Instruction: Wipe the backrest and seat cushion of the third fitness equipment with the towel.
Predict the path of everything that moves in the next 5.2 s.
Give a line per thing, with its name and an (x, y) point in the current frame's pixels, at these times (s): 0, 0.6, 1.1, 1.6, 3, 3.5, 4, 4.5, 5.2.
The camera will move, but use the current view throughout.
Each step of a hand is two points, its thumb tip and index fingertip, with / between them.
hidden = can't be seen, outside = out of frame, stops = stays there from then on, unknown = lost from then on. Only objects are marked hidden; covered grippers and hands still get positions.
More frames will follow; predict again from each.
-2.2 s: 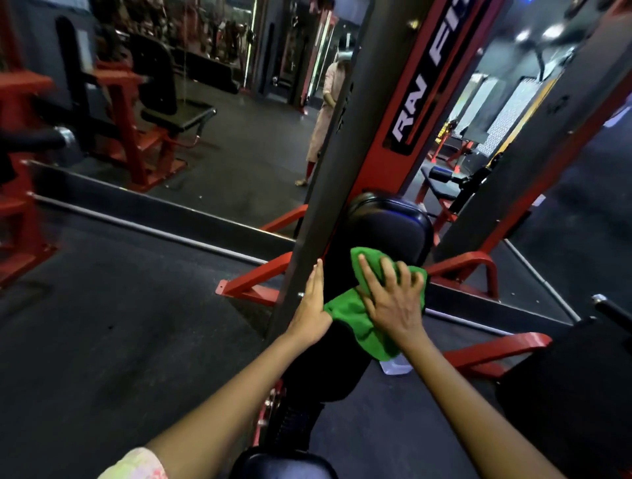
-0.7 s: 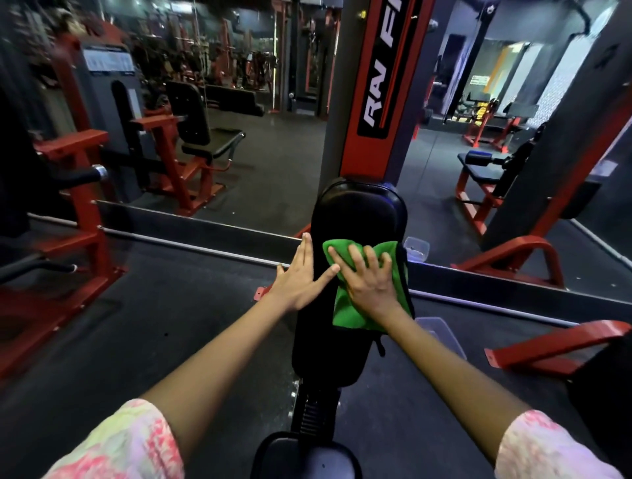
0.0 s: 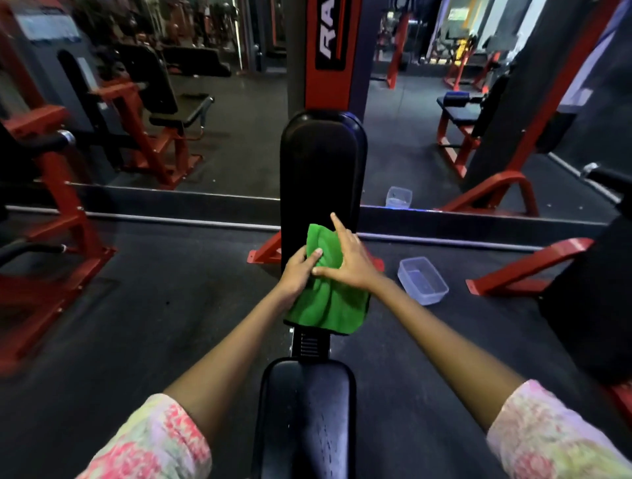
green towel with black trim: (330, 284) (294, 390) outside outside outside outside outside (353, 446) (352, 454)
left hand: (320, 251)/(326, 248) (268, 348)/(276, 352) outside outside outside outside (288, 478)/(259, 472) (288, 473)/(262, 468) (293, 472)/(263, 470)
right hand: (314, 266)/(329, 219) (318, 374)/(305, 380) outside outside outside outside (327, 465)/(319, 448) (325, 429)/(321, 412) (334, 442)/(333, 422)

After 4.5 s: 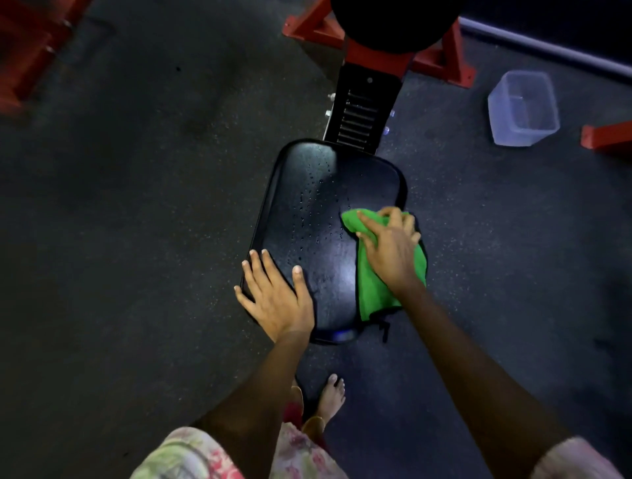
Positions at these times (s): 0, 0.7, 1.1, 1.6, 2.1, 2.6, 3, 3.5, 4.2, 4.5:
green towel with black trim: (385, 261) (382, 268) (376, 252) (389, 240) (393, 208) (384, 200) (369, 196) (354, 181) (326, 207) (352, 204)
right hand: (353, 233)/(351, 213) (362, 249)/(366, 228) (343, 255)/(339, 229) (369, 209)/(370, 192) (377, 180)/(382, 163) (353, 169)/(356, 150) (331, 169)/(328, 150) (315, 164)/(307, 145) (284, 214)/(270, 195) (308, 191)/(304, 174)

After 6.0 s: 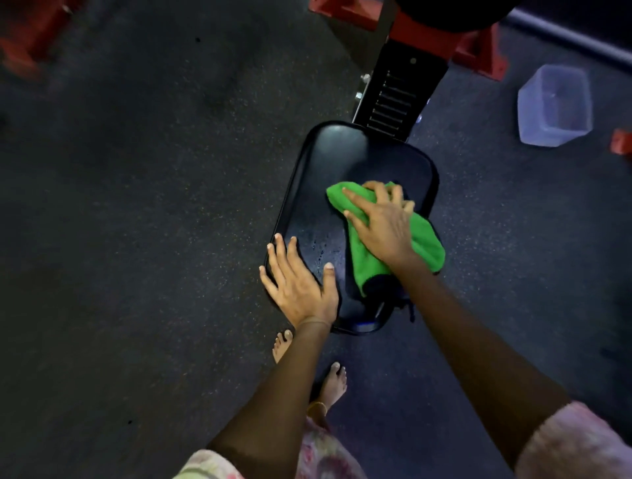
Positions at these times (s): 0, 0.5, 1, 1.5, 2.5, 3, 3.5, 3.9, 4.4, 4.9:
green towel with black trim: (383, 237) (356, 255) (346, 254) (373, 273) (403, 265) (410, 243) (415, 215) (405, 259) (408, 247) (416, 225)
left hand: (326, 260)/(290, 240) (230, 251)/(252, 243) (213, 252)/(244, 240) (239, 240)/(236, 225) (382, 219)/(373, 191) (392, 220)/(375, 188) (389, 219)/(374, 189) stops
right hand: (340, 211)/(339, 190) (315, 226)/(314, 203) (299, 234)/(295, 210) (330, 244)/(328, 222) (406, 234)/(421, 217) (415, 218)/(431, 201) (425, 189)/(435, 180) (414, 231)/(425, 219) (411, 228)/(427, 213) (424, 201)/(437, 184)

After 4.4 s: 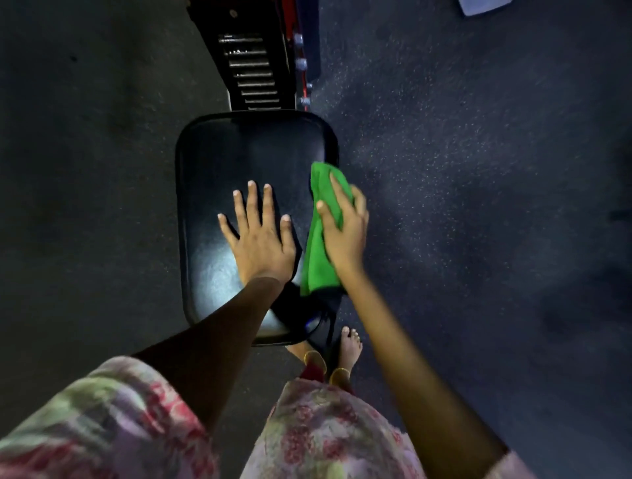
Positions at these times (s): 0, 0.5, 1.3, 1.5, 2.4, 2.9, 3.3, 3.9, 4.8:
green towel with black trim: (325, 229) (329, 200) (312, 344) (291, 342) (307, 351) (239, 344) (225, 285) (212, 223) (210, 182)
left hand: (283, 215)/(261, 185) (285, 214)/(262, 186) (230, 307)/(188, 281) (211, 318)/(174, 292) (206, 322)/(177, 291) (127, 322)/(162, 291) (147, 328)/(184, 297) (183, 283)/(162, 280) (188, 290)/(177, 272)
right hand: (319, 209)/(332, 183) (323, 172)/(333, 146) (281, 343)/(266, 318) (267, 350)/(233, 341) (296, 350)/(266, 351) (192, 342)/(178, 326) (184, 289)/(164, 282) (162, 237)/(166, 220) (154, 217)/(163, 200)

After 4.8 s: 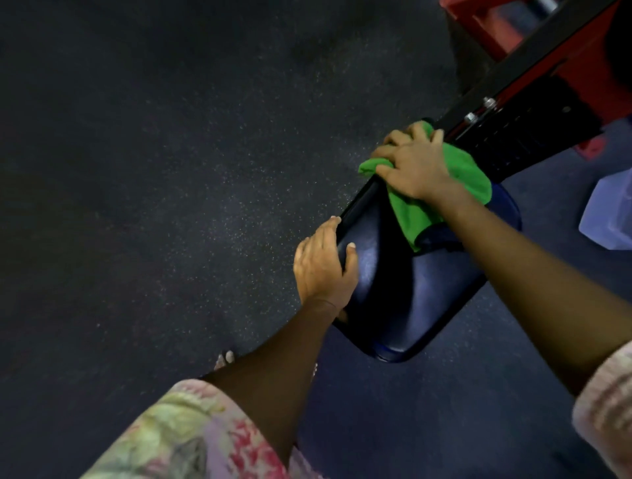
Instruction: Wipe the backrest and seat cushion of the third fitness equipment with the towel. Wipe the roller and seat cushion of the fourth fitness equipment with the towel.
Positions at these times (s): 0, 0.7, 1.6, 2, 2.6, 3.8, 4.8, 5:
green towel with black trim: (431, 186) (421, 195) (484, 211) (427, 244) (422, 252) (337, 392) hidden hidden
left hand: (351, 243)/(337, 218) (351, 244)/(335, 223) (350, 244)/(335, 222) (354, 244)/(338, 221) (356, 244)/(337, 220) (344, 314)/(344, 332) unknown
right hand: (369, 167)/(368, 157) (375, 186)/(363, 175) (481, 167)/(495, 158) (412, 204)/(421, 185) (389, 229)/(383, 204) (333, 348)/(343, 314) unknown

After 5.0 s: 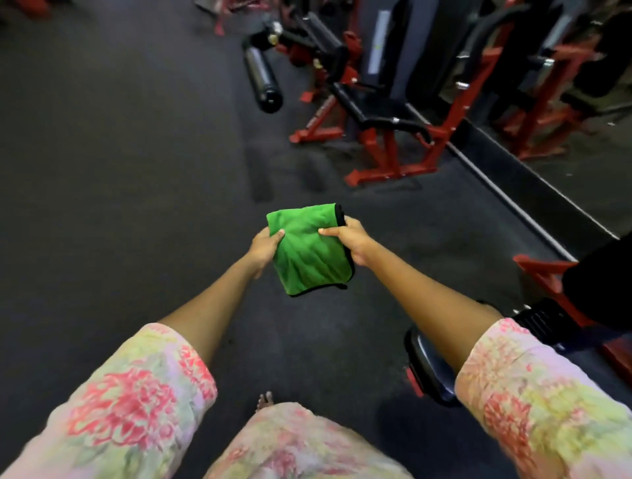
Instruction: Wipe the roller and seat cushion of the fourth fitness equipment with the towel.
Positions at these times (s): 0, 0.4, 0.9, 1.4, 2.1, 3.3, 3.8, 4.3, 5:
green towel with black trim: (309, 249) (179, 233) (128, 181) (141, 123) (179, 69) (246, 53) stops
left hand: (277, 230)/(280, 227) (135, 218)/(139, 214) (87, 161)/(97, 165) (115, 107)/(108, 109) (163, 58)/(164, 57) (247, 46)/(252, 45) (258, 49)/(263, 47) (261, 55)/(266, 58) (260, 48)/(267, 53)
right hand: (313, 234)/(314, 223) (179, 214)/(182, 203) (125, 152)/(133, 155) (144, 97)/(145, 100) (186, 52)/(189, 57) (254, 42)/(257, 46) (264, 48)/(271, 49) (252, 39)/(264, 51) (257, 45)/(266, 52)

